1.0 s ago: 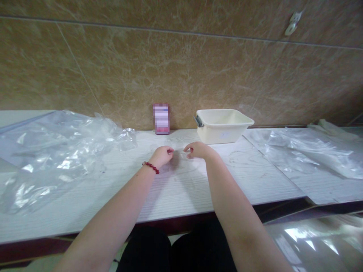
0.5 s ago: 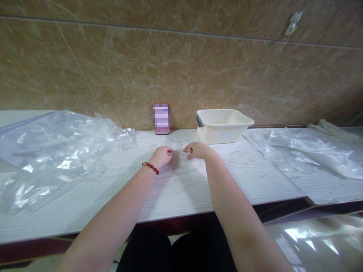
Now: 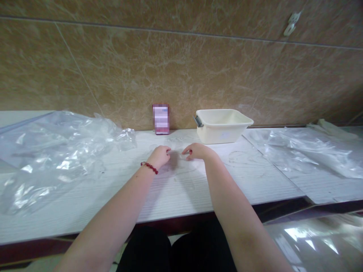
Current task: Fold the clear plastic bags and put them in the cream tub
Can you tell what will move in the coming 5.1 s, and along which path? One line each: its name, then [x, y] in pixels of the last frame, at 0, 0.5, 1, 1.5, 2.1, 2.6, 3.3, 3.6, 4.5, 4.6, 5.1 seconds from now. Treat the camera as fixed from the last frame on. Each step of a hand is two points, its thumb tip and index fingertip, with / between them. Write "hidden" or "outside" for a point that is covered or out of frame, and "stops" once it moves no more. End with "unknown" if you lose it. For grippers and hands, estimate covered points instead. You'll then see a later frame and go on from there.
clear plastic bag: [176, 162] [177, 164] [177, 164] [174, 163] [166, 167] [165, 166] [167, 157] [167, 153] [169, 155] [169, 155] [167, 150]
left hand: [168, 154]/[171, 150] [178, 167]/[181, 160] [172, 164]/[175, 159] [166, 150]/[168, 145] [157, 147]/[160, 145] [159, 140]/[161, 139] [154, 169]/[165, 151] [159, 154]/[163, 152] [158, 153]/[157, 145] [157, 153]/[159, 147] [153, 152]/[155, 145]
right hand: [188, 160]/[183, 154] [188, 161]/[183, 154] [189, 162]/[183, 154] [187, 155]/[183, 150] [176, 170]/[177, 170] [177, 191]/[177, 192] [176, 150]/[175, 151] [173, 141]/[173, 143] [182, 153]/[183, 144] [183, 152]/[183, 142] [180, 152]/[177, 145]

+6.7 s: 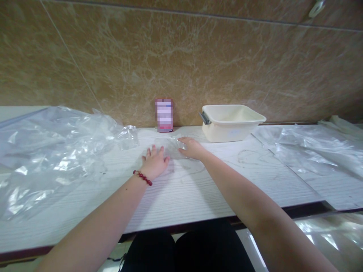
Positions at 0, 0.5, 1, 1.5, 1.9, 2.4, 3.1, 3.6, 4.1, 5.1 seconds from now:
clear plastic bag: [171, 150] [167, 150] [169, 150] [174, 149] [176, 149] [167, 152] [174, 151] [175, 151] [179, 151] [179, 153]
left hand: [168, 157]/[162, 146] [150, 139]/[149, 137] [159, 143]/[157, 137] [175, 158]/[173, 148] [177, 158]/[173, 148] [153, 145]/[151, 142] [174, 157]/[174, 148] [175, 157]/[172, 148] stops
right hand: [179, 150]/[178, 140] [180, 157]/[176, 142] [179, 158]/[178, 141] [181, 150]/[183, 138] [187, 143]/[184, 139] [178, 154]/[178, 146] [177, 154]/[177, 145] [176, 153]/[176, 144] [191, 149]/[190, 150] [190, 159]/[189, 160]

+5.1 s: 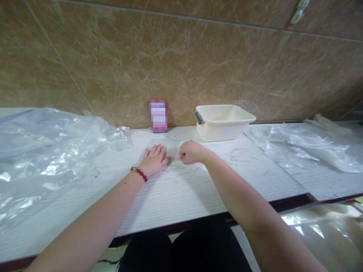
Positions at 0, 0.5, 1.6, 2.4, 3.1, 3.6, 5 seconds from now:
clear plastic bag: [173, 153] [172, 153] [164, 156] [163, 154] [164, 155] [167, 149] [170, 149]
left hand: [170, 157]/[165, 147] [168, 158]/[168, 146] [156, 148]/[164, 150] [157, 149]/[162, 147] [157, 151]/[162, 147] [155, 148]/[159, 142] [161, 149]/[161, 140]
right hand: [184, 159]/[183, 160] [181, 152]/[179, 152] [175, 153]/[173, 152] [176, 149]/[174, 150] [177, 148]/[175, 147] [179, 142]/[180, 142] [181, 143]/[184, 141]

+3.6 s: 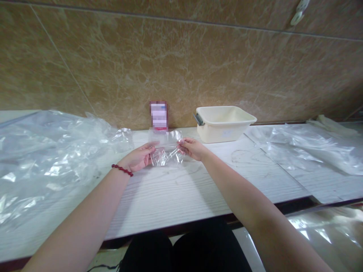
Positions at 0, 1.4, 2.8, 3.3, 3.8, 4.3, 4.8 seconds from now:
clear plastic bag: [167, 150] [170, 150] [169, 147] [170, 148] [170, 151] [177, 159] [176, 161]
left hand: [156, 149]/[159, 143] [161, 150]/[162, 142] [162, 151]/[162, 141] [163, 156]/[164, 143] [161, 159]/[159, 149] [166, 162]/[169, 150] [164, 164]/[170, 151]
right hand: [180, 143]/[180, 143] [181, 144]/[184, 143] [179, 147]/[180, 136] [180, 145]/[180, 141] [184, 143]/[183, 142] [182, 140]/[181, 142] [177, 150]/[176, 149]

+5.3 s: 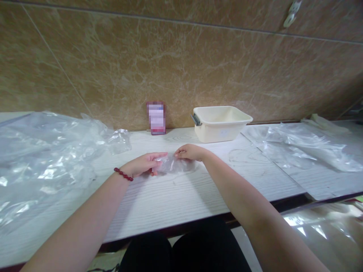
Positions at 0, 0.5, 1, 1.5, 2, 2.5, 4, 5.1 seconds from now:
clear plastic bag: [173, 163] [173, 164] [178, 163] [180, 161] [169, 165] [168, 163] [167, 161] [171, 159]
left hand: [163, 163]/[168, 155] [166, 157]/[169, 150] [173, 166]/[174, 156] [172, 171]/[176, 159] [168, 165]/[170, 155] [165, 164]/[164, 154] [158, 155]/[158, 155] [162, 148]/[163, 145]
right hand: [176, 156]/[174, 159] [175, 157]/[174, 158] [176, 148]/[177, 145] [160, 160]/[164, 150] [168, 158]/[172, 148] [170, 157]/[175, 146] [174, 156]/[175, 157] [168, 150]/[169, 153]

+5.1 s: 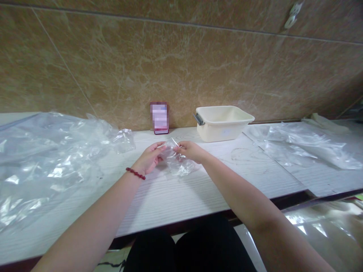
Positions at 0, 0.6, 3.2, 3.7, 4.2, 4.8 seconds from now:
left hand: [167, 147]/[167, 144] [167, 147]/[169, 145] [170, 148]/[175, 149] stops

